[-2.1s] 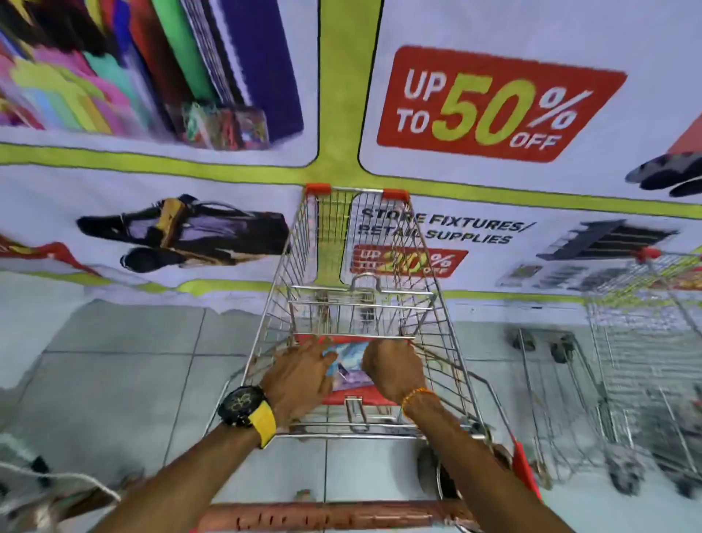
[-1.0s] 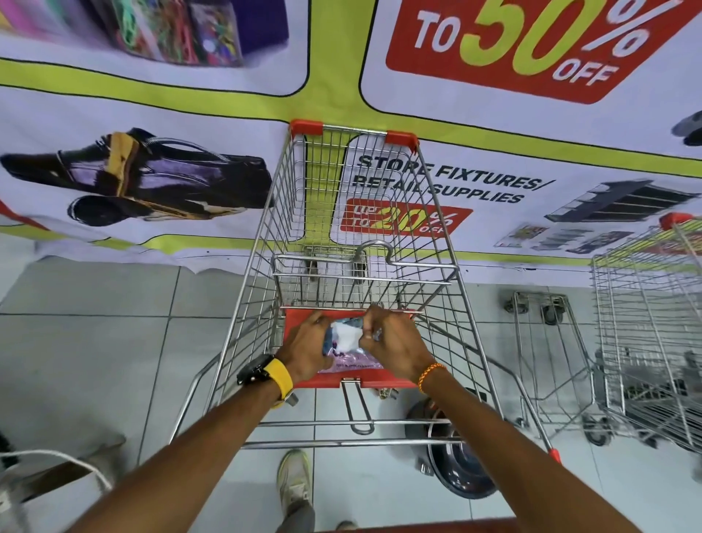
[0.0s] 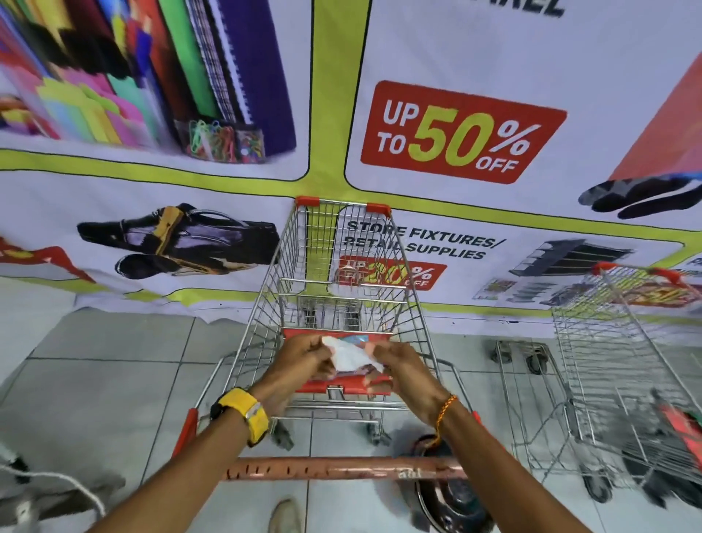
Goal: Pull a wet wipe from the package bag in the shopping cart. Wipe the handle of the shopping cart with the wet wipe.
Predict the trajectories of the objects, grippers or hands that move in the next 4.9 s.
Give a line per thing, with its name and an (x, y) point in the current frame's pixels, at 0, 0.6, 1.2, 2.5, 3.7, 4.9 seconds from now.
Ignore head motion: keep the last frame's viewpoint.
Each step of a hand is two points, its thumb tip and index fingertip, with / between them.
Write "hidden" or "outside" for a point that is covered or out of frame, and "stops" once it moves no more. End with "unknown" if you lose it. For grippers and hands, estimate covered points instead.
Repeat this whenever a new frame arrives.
white wet wipe: (350, 355) (381, 456) (404, 475) (358, 477) (434, 470) (393, 472)
left hand: (330, 352)/(341, 351) (365, 426)/(376, 429) (397, 472)/(403, 478) (266, 424)/(270, 418) (210, 409)/(223, 383) (207, 411)/(225, 384)
right hand: (365, 344)/(353, 355) (388, 403)/(412, 441) (403, 417)/(442, 472) (319, 478)/(319, 458) (414, 459)/(408, 448) (366, 456)/(359, 444)

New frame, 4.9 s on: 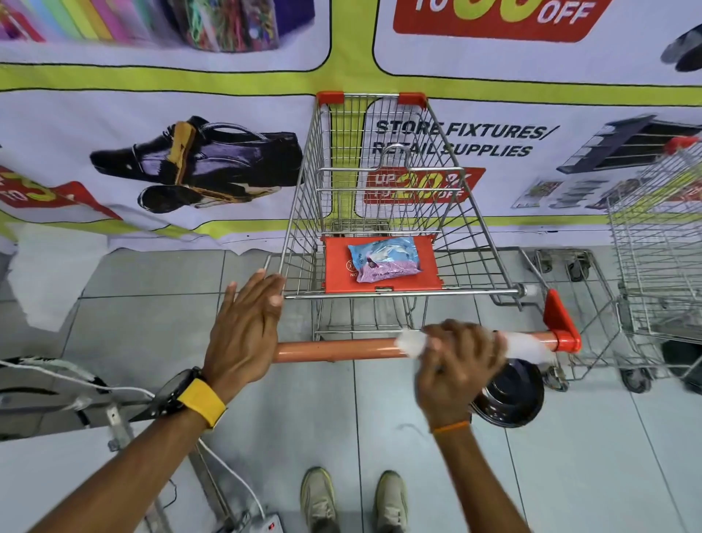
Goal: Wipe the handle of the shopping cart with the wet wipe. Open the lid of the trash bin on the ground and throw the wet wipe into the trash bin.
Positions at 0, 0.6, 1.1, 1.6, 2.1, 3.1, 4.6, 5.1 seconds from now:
white wet wipe: (472, 345) (437, 352) (407, 350) (428, 351) (454, 346) (504, 349) (625, 423) hidden
left hand: (273, 295)/(282, 275) (267, 292)/(280, 276) (266, 292)/(279, 276) (263, 293)/(278, 274) (273, 295)/(278, 273) (281, 300)/(278, 274) (614, 315)/(595, 267) (652, 325)/(636, 289)
right hand: (442, 332)/(430, 325) (400, 339)/(396, 328) (364, 347)/(361, 329) (389, 346)/(388, 328) (416, 342)/(414, 329) (466, 343)/(460, 328) (661, 418)/(652, 415) outside

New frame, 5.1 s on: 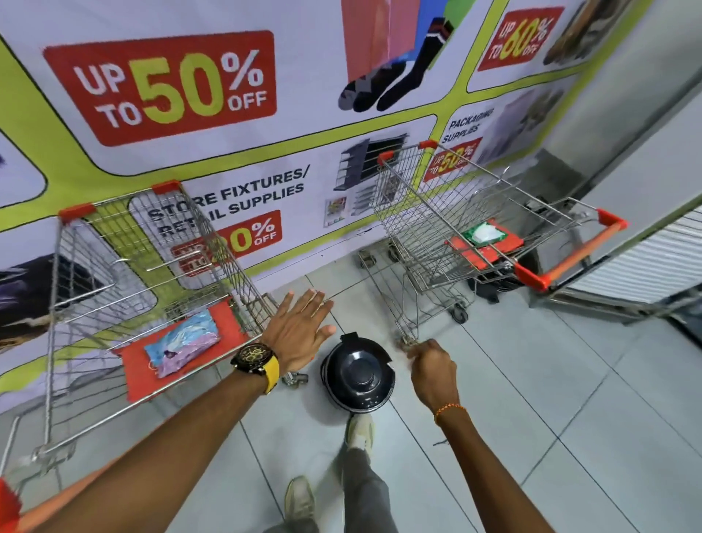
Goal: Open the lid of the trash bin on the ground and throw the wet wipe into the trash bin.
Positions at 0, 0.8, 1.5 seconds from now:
left hand: (332, 324)/(330, 298) (334, 323)/(333, 299) (343, 315)/(339, 291)
right hand: (420, 365)/(410, 360) (423, 362)/(412, 354) (408, 350)/(394, 338)

